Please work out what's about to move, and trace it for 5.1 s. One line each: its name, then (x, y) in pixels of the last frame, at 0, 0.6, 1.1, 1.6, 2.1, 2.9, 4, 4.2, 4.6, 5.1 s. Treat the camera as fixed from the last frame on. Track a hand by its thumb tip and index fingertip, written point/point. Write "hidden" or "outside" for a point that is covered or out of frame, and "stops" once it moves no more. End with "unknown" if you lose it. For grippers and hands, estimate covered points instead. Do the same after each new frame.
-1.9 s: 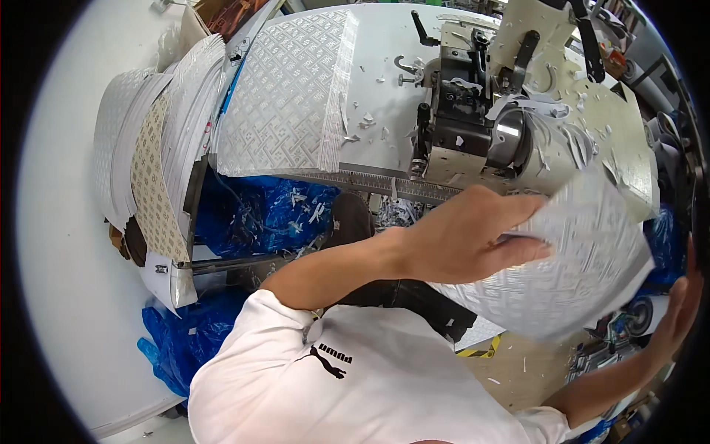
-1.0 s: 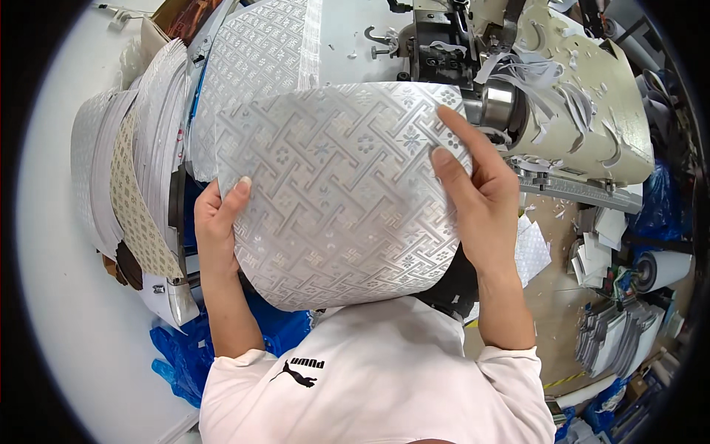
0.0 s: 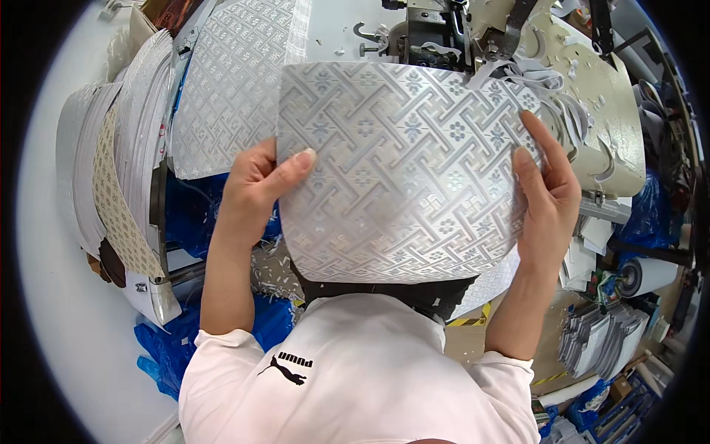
silver patterned sheet: (402, 172) (581, 196) (560, 291) (502, 285) (512, 271) stops
silver patterned sheet: (231, 89) (231, 89) (231, 89) (231, 89) (227, 135) (325, 175) (338, 188) (340, 184) (381, 176) (546, 192)
left hand: (304, 156)/(315, 150) (535, 199)/(535, 192) (377, 190)/(385, 161) (250, 158)/(253, 127) (238, 246)/(232, 233) (226, 181)/(216, 148) (246, 204)/(253, 186) (245, 184)/(251, 167) (286, 174)/(291, 159) (496, 198)/(501, 192)
right hand: (518, 147)/(526, 118) (652, 208)/(663, 181) (612, 345)/(616, 339) (488, 340)/(488, 340) (472, 245)/(455, 234) (444, 161)/(445, 133) (431, 174)/(448, 129) (440, 156)/(455, 114) (494, 153)/(500, 117) (633, 183)/(633, 154)

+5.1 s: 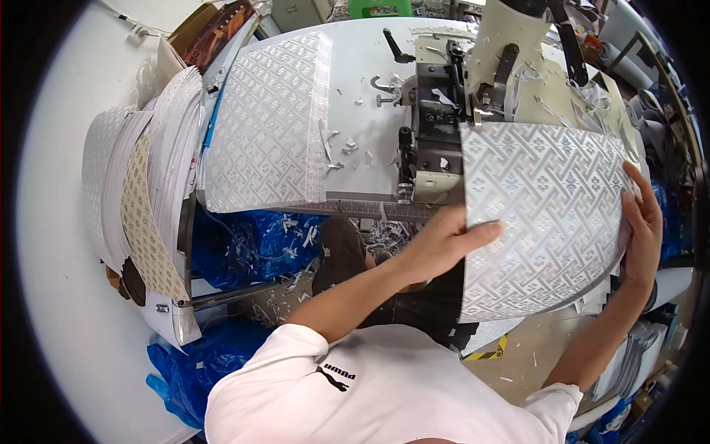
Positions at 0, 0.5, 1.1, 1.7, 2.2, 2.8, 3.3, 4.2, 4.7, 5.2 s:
silver patterned sheet: (546, 220) (535, 310) (347, 239) (321, 218) (412, 227) (559, 226) (547, 285) (364, 214) (378, 205) (524, 205)
left hand: (498, 229)/(504, 224) (458, 337)/(483, 306) (207, 262)/(205, 239) (188, 215)/(195, 198) (271, 231)/(275, 204) (478, 242)/(485, 235) (462, 324)/(485, 301) (272, 203)/(282, 195) (286, 191)/(297, 183) (458, 206)/(466, 208)
right hand: (628, 198)/(626, 170) (587, 303)/(588, 246) (470, 212)/(474, 183) (446, 175)/(449, 145) (562, 186)/(564, 162) (668, 209)/(667, 190) (596, 293)/(612, 211) (447, 185)/(455, 158) (471, 176)/(478, 154) (607, 192)/(608, 170)

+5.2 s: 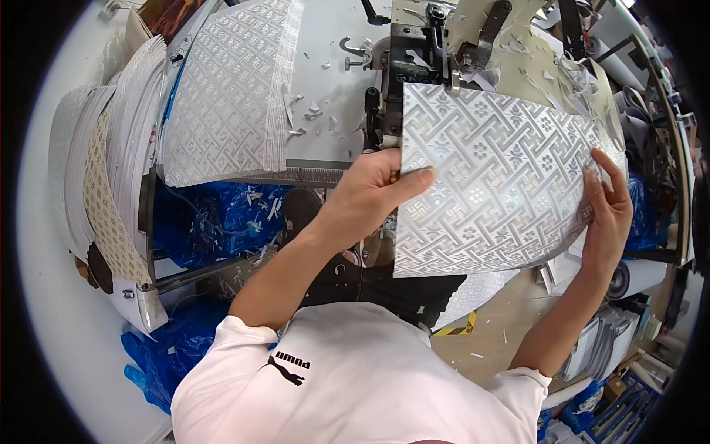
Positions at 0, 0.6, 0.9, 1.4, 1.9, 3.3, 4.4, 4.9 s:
silver patterned sheet: (499, 181) (543, 312) (569, 300) (495, 267) stops
silver patterned sheet: (224, 94) (224, 94) (224, 94) (224, 89) (207, 112) (317, 200) (531, 197) (520, 306)
left hand: (430, 177)/(438, 179) (500, 304)/(519, 283) (254, 156)/(241, 124) (235, 168)/(233, 140) (242, 180)/(239, 159) (230, 188)/(238, 178) (483, 204)/(485, 199) (429, 313)/(452, 294)
right hand: (590, 176)/(593, 154) (609, 310)/(614, 291) (541, 366)/(549, 363) (483, 311)/(483, 310) (384, 234)/(380, 219) (423, 180)/(434, 141) (617, 209)/(619, 186) (582, 304)/(598, 231)

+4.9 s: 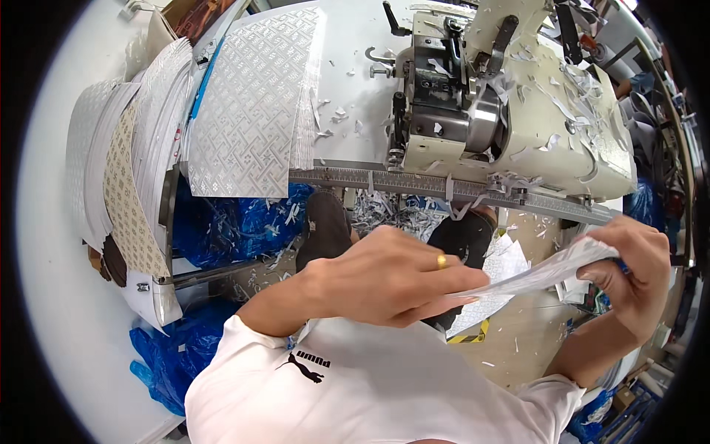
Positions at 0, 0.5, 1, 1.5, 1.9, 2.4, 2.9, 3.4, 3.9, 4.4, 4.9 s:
silver patterned sheet: (538, 275) (346, 212) (302, 194) (264, 192) (299, 179) (332, 175) (458, 191) (571, 203) (468, 230) (345, 179) (358, 157)
left hand: (452, 298)/(473, 279) (185, 240)/(189, 217) (166, 201)/(173, 185) (140, 225)/(144, 206) (162, 198)/(168, 181) (179, 187)/(185, 167) (330, 197)/(337, 176) (506, 205)/(510, 204) (348, 280)/(379, 228) (262, 187)/(266, 171) (276, 154)/(280, 144)
right hand: (593, 279)/(602, 212) (517, 199)/(517, 177) (438, 172)/(441, 138) (398, 167)/(396, 129) (439, 159)/(443, 128) (473, 154)/(474, 127) (600, 179)/(599, 159) (662, 198)/(662, 186) (526, 246)/(527, 208) (431, 167)/(441, 133) (444, 148)/(449, 121)

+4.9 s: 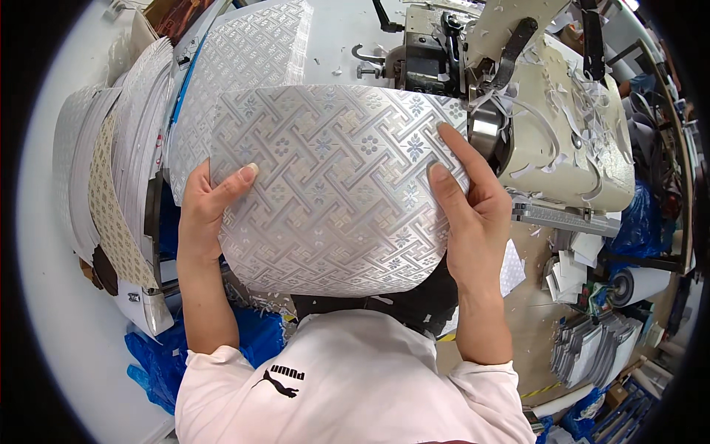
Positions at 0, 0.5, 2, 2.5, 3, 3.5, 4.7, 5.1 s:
silver patterned sheet: (336, 186) (412, 193) (519, 310) (487, 285) (503, 289) stops
silver patterned sheet: (233, 67) (233, 67) (233, 67) (198, 109) (294, 198) (468, 216) (325, 246) (295, 334)
left hand: (251, 172)/(257, 158) (342, 181)/(346, 166) (237, 209)/(241, 174) (196, 210)/(187, 191) (315, 321)/(308, 301) (275, 161)/(309, 116) (230, 256)/(224, 232) (194, 303)/(193, 287)
right hand: (437, 166)/(444, 133) (518, 181)/(523, 151) (494, 359)/(489, 357) (484, 300)/(499, 293) (349, 214)/(353, 193) (519, 310)/(537, 270) (547, 169)/(552, 145) (601, 94)/(612, 87)

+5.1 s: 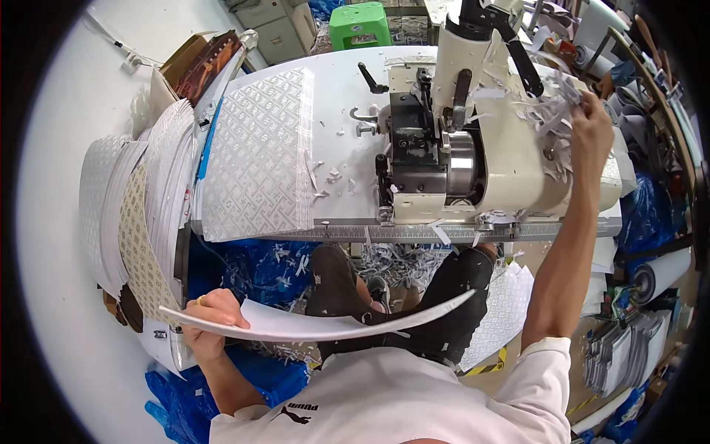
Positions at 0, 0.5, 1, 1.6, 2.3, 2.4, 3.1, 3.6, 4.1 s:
silver patterned sheet: (316, 324) (355, 241) (344, 236) (455, 232) (546, 293) (526, 309) (322, 267) (300, 270) (293, 234)
left hand: (228, 327)/(228, 313) (256, 259)/(259, 243) (267, 230)/(270, 219) (387, 232)/(392, 226) (473, 328)/(494, 301) (429, 337)/(449, 312) (187, 266)/(190, 249) (175, 265)/(176, 248) (179, 251)/(180, 233)
right hand: (566, 102)/(577, 92) (424, 258)/(432, 211) (427, 205)/(426, 180) (545, 197)/(541, 176) (585, 280)/(575, 246) (581, 294)/(572, 266) (433, 216)/(444, 186) (413, 230)/(416, 199) (396, 203)/(399, 173)

